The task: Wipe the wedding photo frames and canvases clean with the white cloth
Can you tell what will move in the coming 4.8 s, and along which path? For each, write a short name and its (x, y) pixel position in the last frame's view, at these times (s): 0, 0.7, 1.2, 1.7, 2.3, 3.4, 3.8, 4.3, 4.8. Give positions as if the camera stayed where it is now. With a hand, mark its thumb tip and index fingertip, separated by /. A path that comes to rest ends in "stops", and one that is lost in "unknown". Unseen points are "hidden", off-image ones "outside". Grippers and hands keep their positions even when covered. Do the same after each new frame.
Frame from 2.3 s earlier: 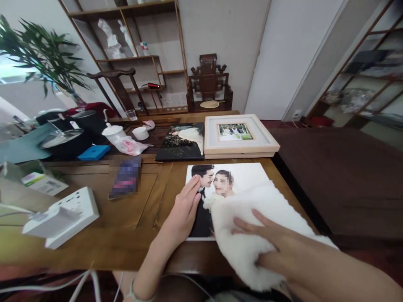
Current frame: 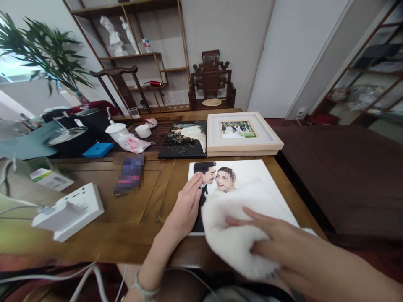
white cloth: (246, 228) (229, 213) (259, 185) (214, 169) (265, 165) (253, 165) (266, 204) (257, 188) (258, 182)
left hand: (201, 190)/(207, 177) (199, 187)/(205, 175) (208, 196)/(211, 183) (207, 195)/(213, 189) (207, 194)/(211, 181) (202, 191)/(208, 179) stops
right hand: (276, 257)/(243, 261) (238, 239)/(218, 245) (278, 204)/(257, 201) (212, 173)/(214, 179) (276, 170)/(260, 168) (260, 177)/(246, 177) (296, 236)/(264, 235) (275, 208)/(251, 203) (271, 205)/(246, 200)

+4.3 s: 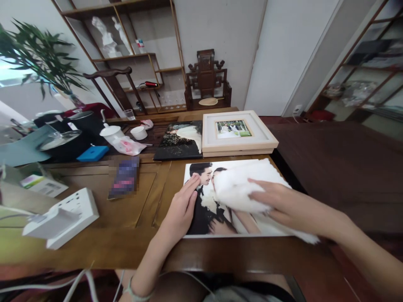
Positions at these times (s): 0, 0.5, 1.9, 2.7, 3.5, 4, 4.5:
white cloth: (252, 188) (252, 182) (250, 228) (250, 238) (226, 197) (254, 208) (208, 169)
left hand: (197, 192)/(204, 179) (196, 192)/(203, 180) (198, 193)/(201, 178) (198, 193)/(203, 179) (195, 190)/(201, 176) (203, 198)/(208, 183) (206, 200)/(214, 193)
right hand: (269, 207)/(246, 204) (266, 205)/(241, 200) (272, 250)/(250, 261) (265, 266)/(243, 283) (232, 220)/(214, 223) (277, 216)/(256, 220) (209, 183)/(205, 187)

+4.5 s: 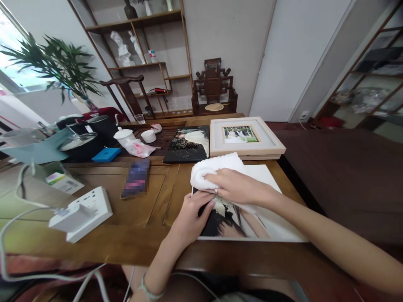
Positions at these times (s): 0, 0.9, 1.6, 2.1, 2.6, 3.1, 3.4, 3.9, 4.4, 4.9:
white cloth: (217, 172) (270, 170) (300, 236) (263, 171) (281, 220) (255, 173) (271, 230) (246, 171) (244, 170) (241, 169)
left hand: (214, 202)/(222, 195) (208, 197)/(210, 181) stops
right hand: (218, 185)/(214, 189) (272, 184)/(262, 178) (342, 262)/(299, 243) (274, 185)/(260, 183) (318, 253)/(281, 245) (265, 191)/(247, 189) (284, 257)/(265, 261) (246, 190)/(240, 189) unknown

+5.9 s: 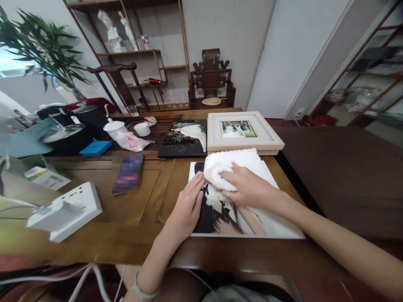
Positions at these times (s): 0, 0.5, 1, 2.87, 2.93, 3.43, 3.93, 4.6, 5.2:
white cloth: (234, 169) (242, 225) (251, 172) (268, 198) (267, 184) (279, 205) (267, 185) (279, 231) (249, 165)
left hand: (203, 191)/(207, 178) (203, 190)/(208, 177) (208, 195)/(216, 187) (205, 194)/(209, 178) stops
right hand: (226, 188)/(221, 188) (259, 272)/(243, 272) (240, 174)/(241, 179) (283, 222)/(271, 219) (272, 202)/(264, 200) (295, 227)/(272, 222) (276, 205)/(264, 202) (310, 277)/(284, 281) (248, 181)/(250, 184)

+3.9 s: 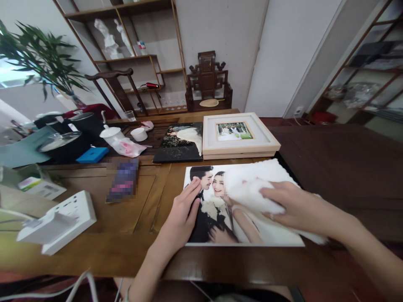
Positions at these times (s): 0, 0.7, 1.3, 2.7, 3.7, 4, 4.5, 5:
white cloth: (263, 190) (276, 240) (244, 169) (254, 235) (239, 185) (236, 174) (249, 246) (249, 183)
right hand: (272, 210)/(261, 208) (309, 290)/(280, 295) (243, 186)/(246, 189) (282, 277)/(259, 282) unknown

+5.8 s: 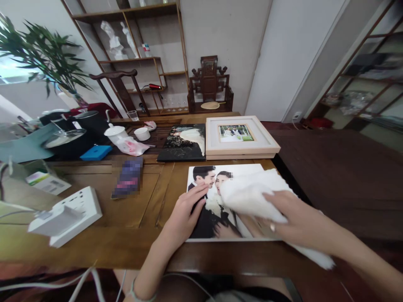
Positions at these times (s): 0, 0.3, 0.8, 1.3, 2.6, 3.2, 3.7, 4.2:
white cloth: (261, 200) (223, 173) (255, 172) (259, 169) (253, 175) (257, 194) (257, 204) (251, 186)
left hand: (205, 200)/(213, 189) (205, 200)/(213, 190) (204, 199)/(212, 190) (201, 195)/(206, 183) stops
right hand: (264, 218)/(256, 216) (215, 177)/(215, 179) (252, 180)/(250, 181) (257, 181)/(256, 182) (258, 194)/(251, 193) (262, 217)/(254, 213) (267, 235)/(249, 227) (245, 200)/(246, 200)

